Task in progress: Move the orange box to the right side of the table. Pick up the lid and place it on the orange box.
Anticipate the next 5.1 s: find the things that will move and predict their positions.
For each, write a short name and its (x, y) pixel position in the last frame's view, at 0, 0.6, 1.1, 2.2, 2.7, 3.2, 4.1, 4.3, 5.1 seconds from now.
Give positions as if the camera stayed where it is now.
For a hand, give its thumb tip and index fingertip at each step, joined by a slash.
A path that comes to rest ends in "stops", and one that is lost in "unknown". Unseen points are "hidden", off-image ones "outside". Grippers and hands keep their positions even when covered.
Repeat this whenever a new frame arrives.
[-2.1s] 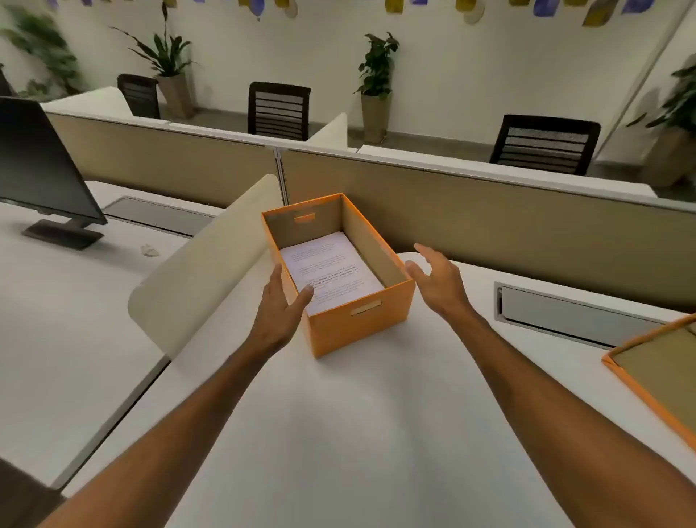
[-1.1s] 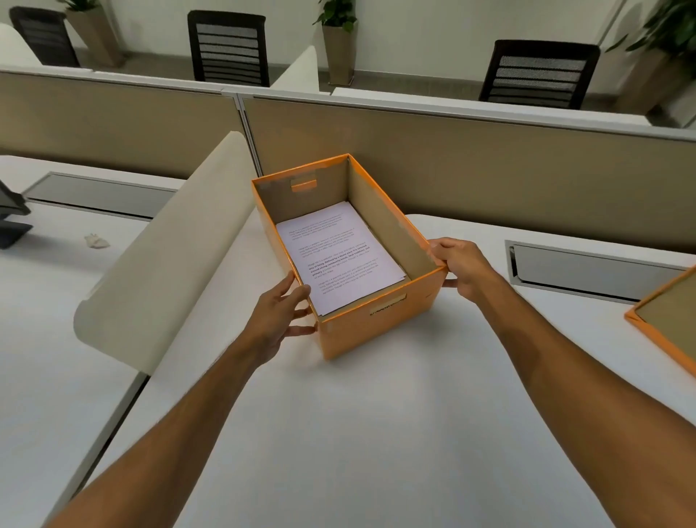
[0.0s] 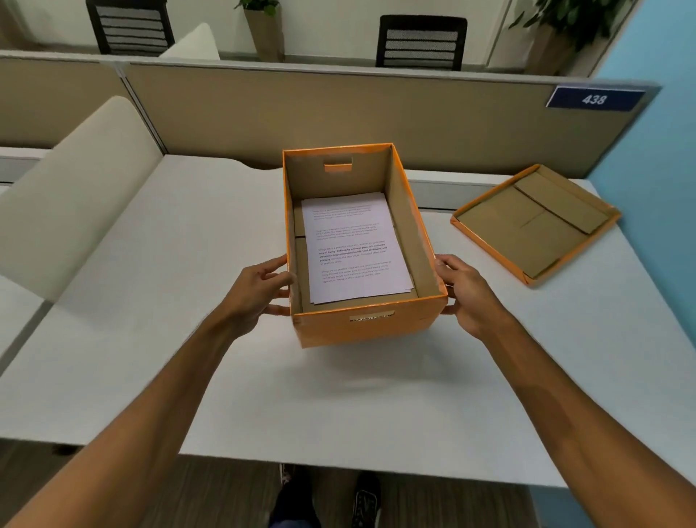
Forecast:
orange cardboard box: (358, 248) (392, 292) (396, 321) (382, 320) stops
orange box lid: (535, 222) (535, 222) (535, 222) (535, 222) (535, 222) (535, 222) (523, 228) (529, 226) (502, 207)
stack of printed papers: (353, 247) (388, 289) (391, 316) stops
left hand: (297, 272)/(294, 255) (325, 317)/(327, 295) (328, 349)/(331, 324) (464, 291)/(455, 258) (562, 245)/(546, 224) (518, 255)/(490, 250) (523, 239)/(513, 240) (508, 213)/(496, 218) (528, 217)/(523, 217)
right hand: (438, 259)/(424, 258) (476, 327)/(463, 320) (483, 368)/(469, 360) (584, 318)/(573, 319) (612, 272)/(607, 271) (569, 264)/(570, 267) (580, 260)/(589, 250) (608, 266)/(611, 252) (652, 253)/(642, 238)

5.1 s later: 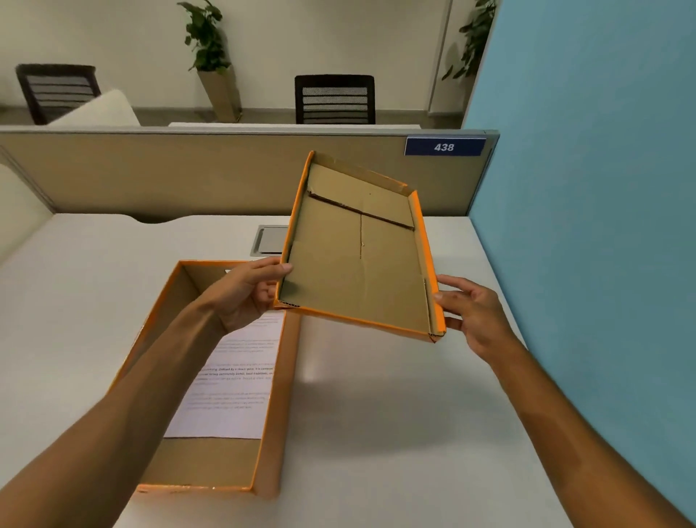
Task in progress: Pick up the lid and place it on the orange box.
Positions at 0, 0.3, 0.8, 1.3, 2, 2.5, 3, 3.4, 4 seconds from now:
orange box lid: (359, 248) (324, 246) (280, 281) (274, 236) (277, 232) (268, 246) (243, 298) (217, 334) (219, 352)
left hand: (290, 269)/(304, 267) (253, 292)/(261, 288) (183, 310)/(196, 310) (217, 320)/(241, 336) (198, 337)/(199, 325) (142, 324)/(146, 309) (111, 365)/(117, 347) (83, 397)/(95, 381) (92, 410)/(102, 401)
right hand: (437, 293)/(436, 278) (364, 316)/(379, 289) (216, 370)/(248, 344) (236, 314)/(266, 307) (291, 321)/(346, 296) (319, 324)/(341, 304) (288, 347)/(307, 335) (264, 385)/(278, 374) (266, 390)/(270, 389)

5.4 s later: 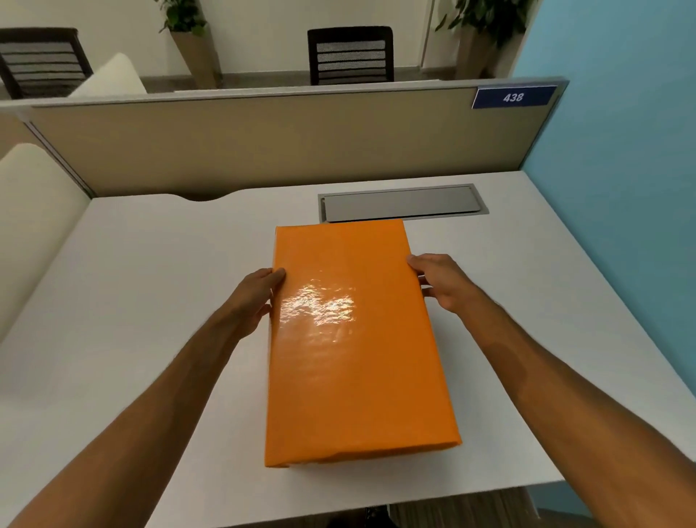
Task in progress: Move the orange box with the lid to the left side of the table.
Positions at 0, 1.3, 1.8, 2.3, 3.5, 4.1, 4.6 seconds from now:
orange cardboard box: (359, 459) (359, 459) (359, 459) (359, 459) (354, 461) (253, 405) (116, 350)
orange box lid: (353, 335) (354, 334) (353, 334) (354, 330) (343, 330) (226, 289) (111, 251)
left hand: (281, 269)/(286, 274) (291, 246)/(275, 249) (288, 247)/(277, 252) (287, 317)/(275, 295) (280, 345)/(266, 323) (152, 315)/(141, 299) (38, 271)/(34, 257)
right hand: (410, 255)/(404, 265) (399, 230)/(396, 246) (399, 231)/(402, 244) (415, 286)/(403, 289) (406, 350)/(415, 312) (289, 292)/(302, 259) (160, 261)/(194, 235)

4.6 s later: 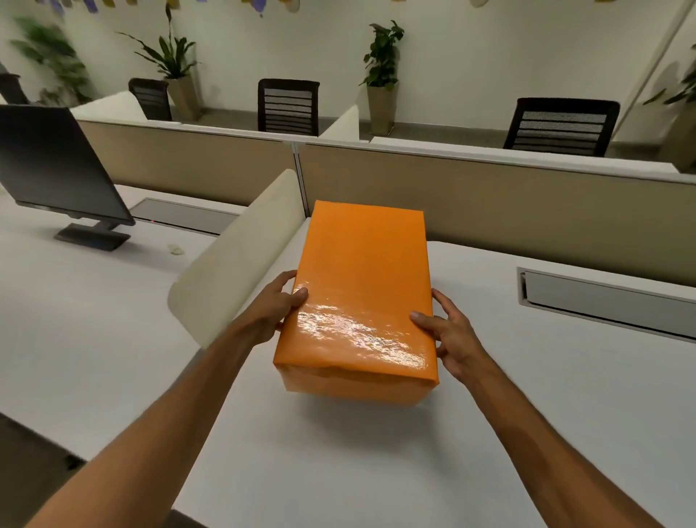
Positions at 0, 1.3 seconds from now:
orange cardboard box: (355, 386) (302, 304)
orange box lid: (362, 286) (318, 236)
left hand: (308, 288)/(301, 272) (278, 230)/(272, 225)
right hand: (411, 314)/(427, 291) (350, 247)/(373, 244)

